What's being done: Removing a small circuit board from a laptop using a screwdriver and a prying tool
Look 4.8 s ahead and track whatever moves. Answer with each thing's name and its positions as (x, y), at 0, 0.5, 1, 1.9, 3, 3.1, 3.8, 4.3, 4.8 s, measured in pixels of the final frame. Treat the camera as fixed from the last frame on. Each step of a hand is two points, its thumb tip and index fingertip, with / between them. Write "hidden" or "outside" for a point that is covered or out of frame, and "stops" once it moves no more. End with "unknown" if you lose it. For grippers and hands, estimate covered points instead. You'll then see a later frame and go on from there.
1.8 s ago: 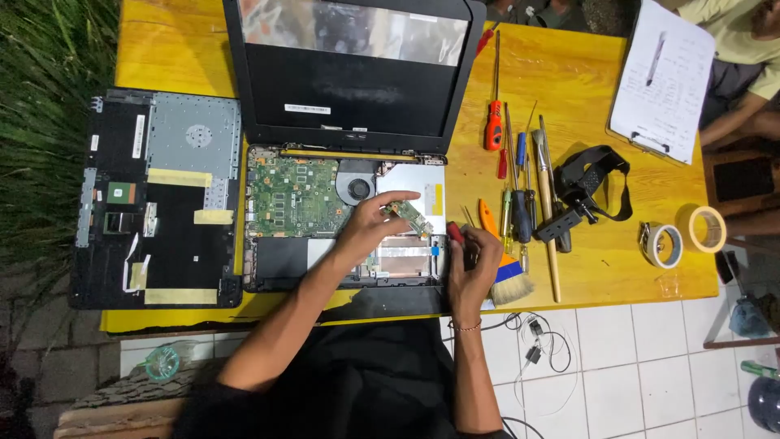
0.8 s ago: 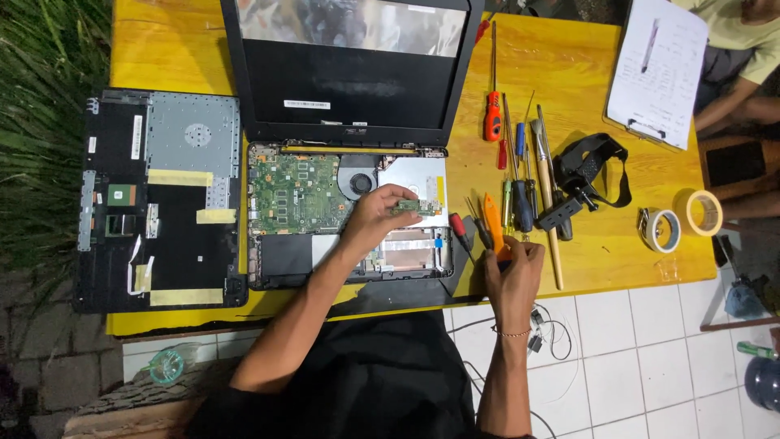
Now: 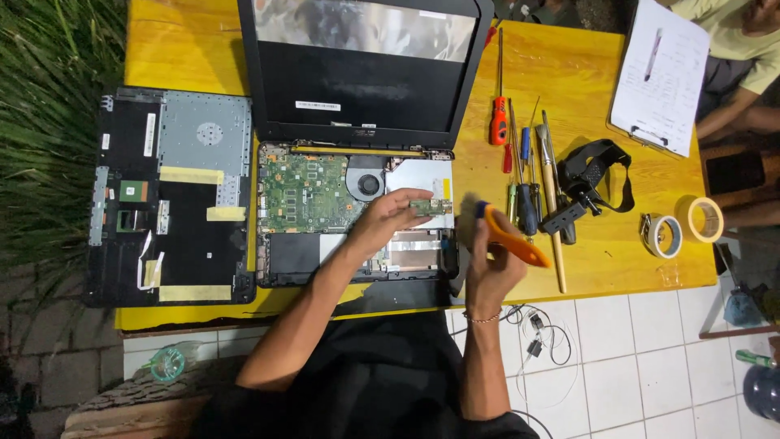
small green circuit board: (429, 207) (427, 201) (430, 205) (416, 217) (410, 221) (415, 220) (412, 219) (419, 215) (419, 217)
orange-handled paintbrush: (502, 235) (403, 259) (465, 252) (489, 259) (482, 261) (484, 260) (470, 262) (501, 258) (484, 262)
left hand: (416, 211)/(428, 195) (402, 192)/(430, 185) (419, 214)/(434, 194) (426, 218)/(431, 214) (424, 216)/(430, 217) (429, 216)/(429, 216) (425, 214)/(427, 217) (435, 214)/(429, 212) (431, 216)/(427, 217)
right hand: (481, 222)/(494, 211) (389, 249)/(391, 231) (447, 245)/(449, 233) (480, 240)/(476, 239) (470, 247)/(466, 242) (471, 243)/(470, 238) (455, 249)/(459, 245) (492, 244)/(496, 243) (474, 244)/(472, 239)

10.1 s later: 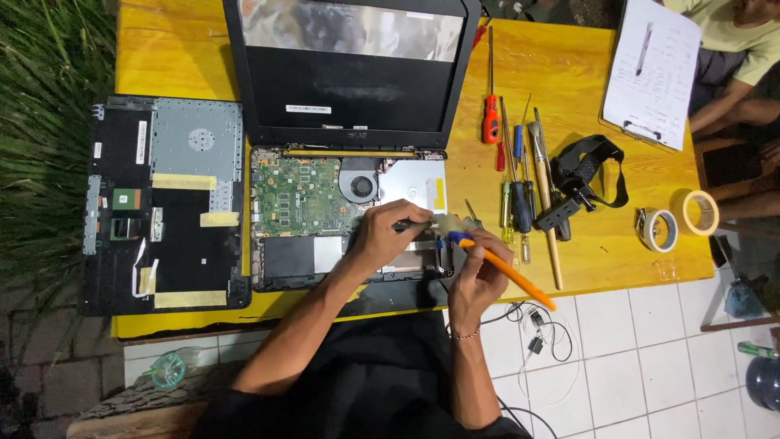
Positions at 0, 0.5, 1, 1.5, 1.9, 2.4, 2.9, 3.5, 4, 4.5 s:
small green circuit board: (409, 226) (413, 222) (408, 224) (408, 224) (417, 220) (420, 220) (424, 207) (432, 211) stops
orange-handled paintbrush: (487, 255) (478, 251) (484, 249) (480, 249) (467, 253) (496, 258) (459, 252) (483, 235) (495, 238) (490, 241)
left hand: (426, 222)/(423, 225) (424, 222)/(422, 223) (424, 222)/(421, 226) (422, 219)/(421, 223) (425, 224)/(424, 219) (426, 222)/(430, 214) (418, 217)/(426, 192) stops
right hand: (480, 245)/(475, 240) (461, 239)/(455, 238) (472, 235)/(466, 234) (467, 238)/(459, 239) (450, 244)/(447, 244) (484, 244)/(475, 243) (441, 244)/(443, 236) (471, 233)/(476, 218) stops

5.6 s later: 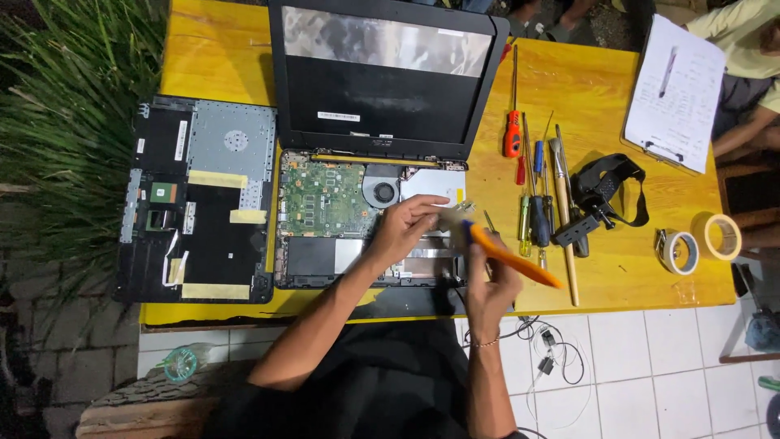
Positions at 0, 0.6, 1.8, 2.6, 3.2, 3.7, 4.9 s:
orange-handled paintbrush: (495, 249) (486, 254) (490, 255) (489, 246) (479, 257) (494, 253) (470, 251)
left hand: (433, 217)/(447, 200) (430, 218)/(448, 202) (438, 237)/(449, 204) (436, 224)/(443, 199) stops
right hand: (472, 245)/(481, 231) (464, 249)/(474, 235) (473, 246)/(482, 233) (477, 244)/(480, 232) (458, 252)/(462, 242) (477, 249)/(489, 232) (450, 248)/(454, 234)

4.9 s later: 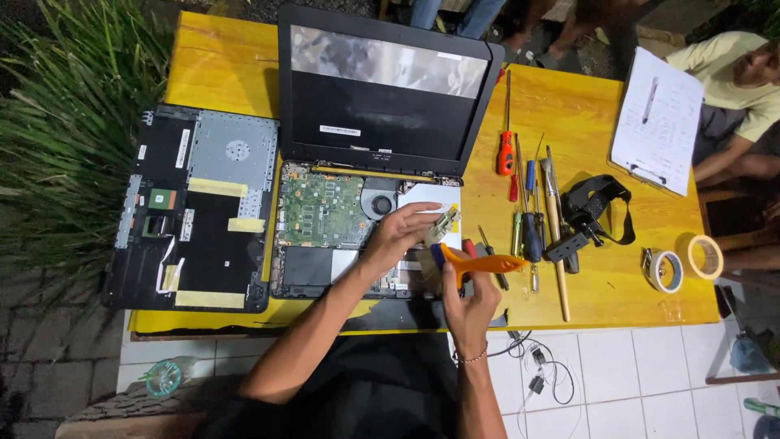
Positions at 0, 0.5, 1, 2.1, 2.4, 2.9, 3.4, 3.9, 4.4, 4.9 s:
small green circuit board: (441, 226) (443, 224) (441, 225) (442, 224) (444, 219) (440, 224) (441, 224) (444, 222) (438, 222) (426, 220)
orange-handled paintbrush: (466, 263) (471, 265) (467, 265) (476, 265) (485, 260) (477, 264) stops
left hand: (428, 234)/(438, 207) (428, 235)/(437, 208) (424, 233)/(434, 206) (424, 239)/(433, 203) (424, 237)/(434, 205) (422, 237)/(433, 204) (419, 236)/(432, 205) (426, 235)/(435, 205) (419, 236)/(433, 203) (421, 215)/(435, 207)
right hand: (446, 260)/(450, 246) (454, 262)/(460, 248) (446, 267)/(448, 255) (457, 263)/(463, 249) (464, 255)/(472, 238) (458, 261)/(463, 246) (451, 262)/(455, 248) (457, 251)/(464, 237) (451, 261)/(456, 247) (457, 251)/(470, 237)

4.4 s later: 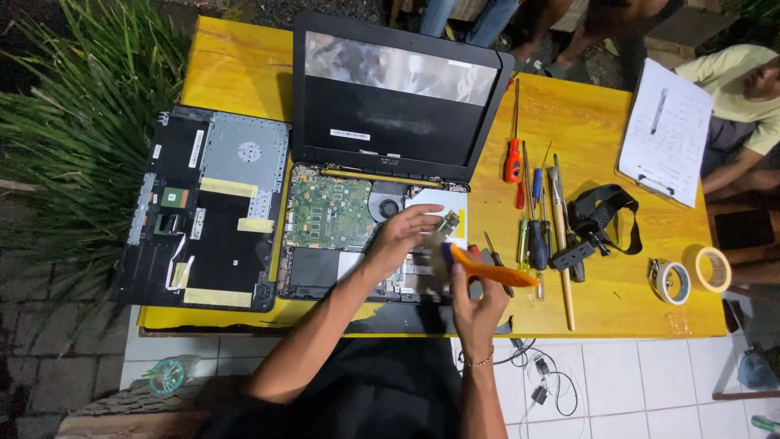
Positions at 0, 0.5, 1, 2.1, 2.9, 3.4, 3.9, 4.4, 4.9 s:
small green circuit board: (445, 227) (432, 225) (430, 221) (431, 222) (408, 228) (404, 223) (406, 223) (411, 228) (446, 220)
orange-handled paintbrush: (477, 267) (481, 267) (466, 265) (462, 269) (452, 256) (432, 265) (542, 272) (515, 257) (521, 267)
left hand: (425, 240)/(440, 208) (427, 220)/(442, 212) (417, 210)/(455, 213) (426, 214)/(450, 211) (421, 201)/(443, 210) (400, 202)/(447, 218) (390, 196)/(426, 223) (399, 197)/(438, 222) (428, 204)/(444, 204)
right hand: (457, 266)/(462, 253) (463, 256)/(477, 242) (443, 258)/(448, 245) (441, 262)/(444, 247) (439, 251)/(446, 234) (415, 267)/(415, 250) (525, 274)/(531, 268) (507, 262)/(526, 269) (471, 231)/(474, 212)

